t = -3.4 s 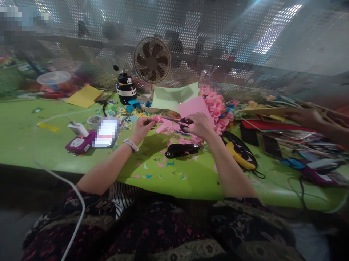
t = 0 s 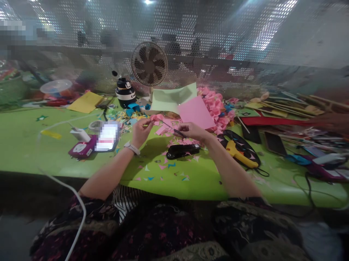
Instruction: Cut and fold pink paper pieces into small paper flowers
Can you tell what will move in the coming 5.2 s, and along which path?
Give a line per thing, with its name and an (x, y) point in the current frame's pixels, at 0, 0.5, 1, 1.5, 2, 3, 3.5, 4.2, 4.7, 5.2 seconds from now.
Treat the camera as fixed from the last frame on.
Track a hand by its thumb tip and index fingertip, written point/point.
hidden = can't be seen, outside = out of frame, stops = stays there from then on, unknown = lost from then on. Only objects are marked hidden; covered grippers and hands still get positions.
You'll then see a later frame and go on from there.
dark-handled scissors: (174, 130) (175, 130) (176, 129) (177, 129) (178, 129) (179, 129) (179, 128) (186, 127) (183, 129) (181, 130)
right hand: (172, 135)/(178, 136) (172, 133)/(179, 136) (173, 133)/(179, 135) (176, 134)/(180, 135) (177, 134)/(182, 135) (178, 135)/(182, 135) (179, 135)/(183, 135) (185, 131)/(187, 133) (182, 134)/(184, 135) (181, 134)/(186, 136)

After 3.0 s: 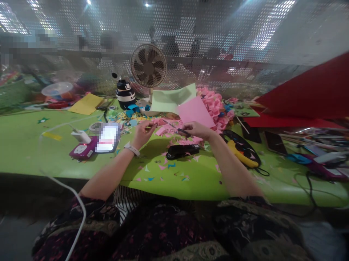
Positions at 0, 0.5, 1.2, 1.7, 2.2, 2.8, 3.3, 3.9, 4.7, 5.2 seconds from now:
dark-handled scissors: (178, 130) (179, 129) (185, 127) (182, 129) (181, 130) (178, 129) (180, 130) (178, 131) (184, 126) (179, 135)
right hand: (177, 135)/(181, 135) (179, 135)/(183, 135) (184, 131)/(186, 134) (182, 134)/(184, 135) (180, 135)/(185, 137) (176, 134)/(182, 136) (176, 135)/(183, 135) (176, 136)/(182, 137) (180, 128)/(186, 130) (182, 140)/(184, 139)

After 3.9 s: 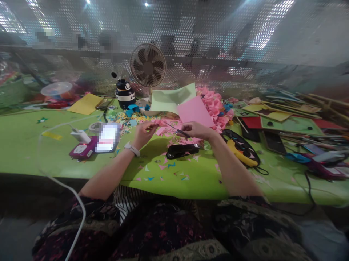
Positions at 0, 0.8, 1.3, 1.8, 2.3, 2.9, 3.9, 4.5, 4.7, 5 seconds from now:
dark-handled scissors: (178, 130) (184, 126) (179, 135) (176, 137) stops
small folded pink paper piece: (159, 123) (157, 121) (155, 120) (159, 114) hidden hidden (154, 122) stops
left hand: (158, 126)/(157, 128) (157, 126)/(157, 124) (156, 129)/(155, 121) (162, 122)/(160, 114) (168, 127)/(166, 124) (158, 129)/(156, 127) (158, 132)/(159, 129) stops
right hand: (176, 135)/(182, 136) (180, 128)/(186, 129) (182, 140)/(183, 138) (183, 141)/(180, 140) (190, 127)/(190, 125) (189, 131)/(190, 126) (186, 134)/(184, 131) (182, 133)/(180, 129) (185, 133)/(185, 131) (187, 131)/(186, 131)

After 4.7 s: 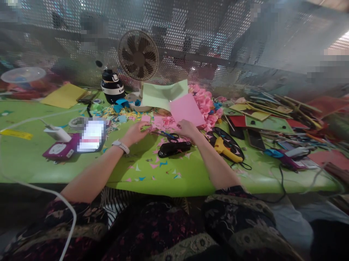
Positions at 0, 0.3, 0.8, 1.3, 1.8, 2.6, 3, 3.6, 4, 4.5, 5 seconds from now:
small pink paper strip: hidden hidden (160, 126) (157, 127) (156, 130) (155, 130) (155, 130) (155, 127) (156, 127) (154, 130) (158, 128)
left hand: (151, 129)/(152, 127) (151, 129)/(151, 126) (153, 118)/(161, 128) (157, 127)/(162, 130) (159, 137)/(163, 133) (159, 136)/(162, 135) (160, 136)/(162, 134) (159, 132)/(159, 135) (158, 132)/(158, 134) (158, 135)/(159, 134) (153, 132)/(152, 134)
right hand: (177, 130)/(177, 128) (179, 128)/(177, 128) (167, 127)/(164, 127) (159, 129)/(160, 130) (156, 130)/(162, 130) (156, 129)/(163, 130) (156, 130)/(162, 128) (159, 124)/(166, 127) (159, 133)/(162, 134) (160, 136)/(164, 137) (165, 132)/(167, 134)

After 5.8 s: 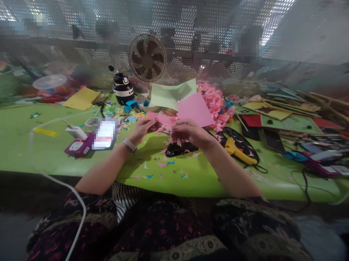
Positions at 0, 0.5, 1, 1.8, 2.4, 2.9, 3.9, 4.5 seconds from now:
small pink paper strip: (156, 118) (159, 121) (159, 121) (165, 126) (166, 128) (166, 128) (166, 129) (167, 124)
left hand: (159, 119)/(159, 123) (162, 124)/(161, 126) (163, 125)/(162, 126) (163, 128)/(161, 131) (166, 133)/(168, 134) (168, 133)/(168, 135) (169, 135)/(167, 137) (169, 132)/(165, 134)

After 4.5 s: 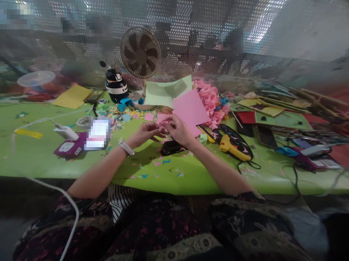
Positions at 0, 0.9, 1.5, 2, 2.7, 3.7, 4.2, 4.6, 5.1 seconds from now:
dark-handled scissors: (173, 134) (173, 134) (173, 134) (172, 134) (178, 123) (166, 126) stops
small pink paper strip: (162, 123) (152, 119) (152, 119) (152, 119) (150, 116) stops
left hand: (164, 130)/(161, 132) (156, 121)/(155, 124) (156, 122)/(156, 125) (156, 122)/(156, 125) (154, 119)/(152, 121) stops
right hand: (161, 122)/(165, 122) (180, 135)/(179, 134) (185, 130)/(184, 129) (180, 138)/(180, 135) (184, 131)/(181, 128) (164, 134)/(173, 133) stops

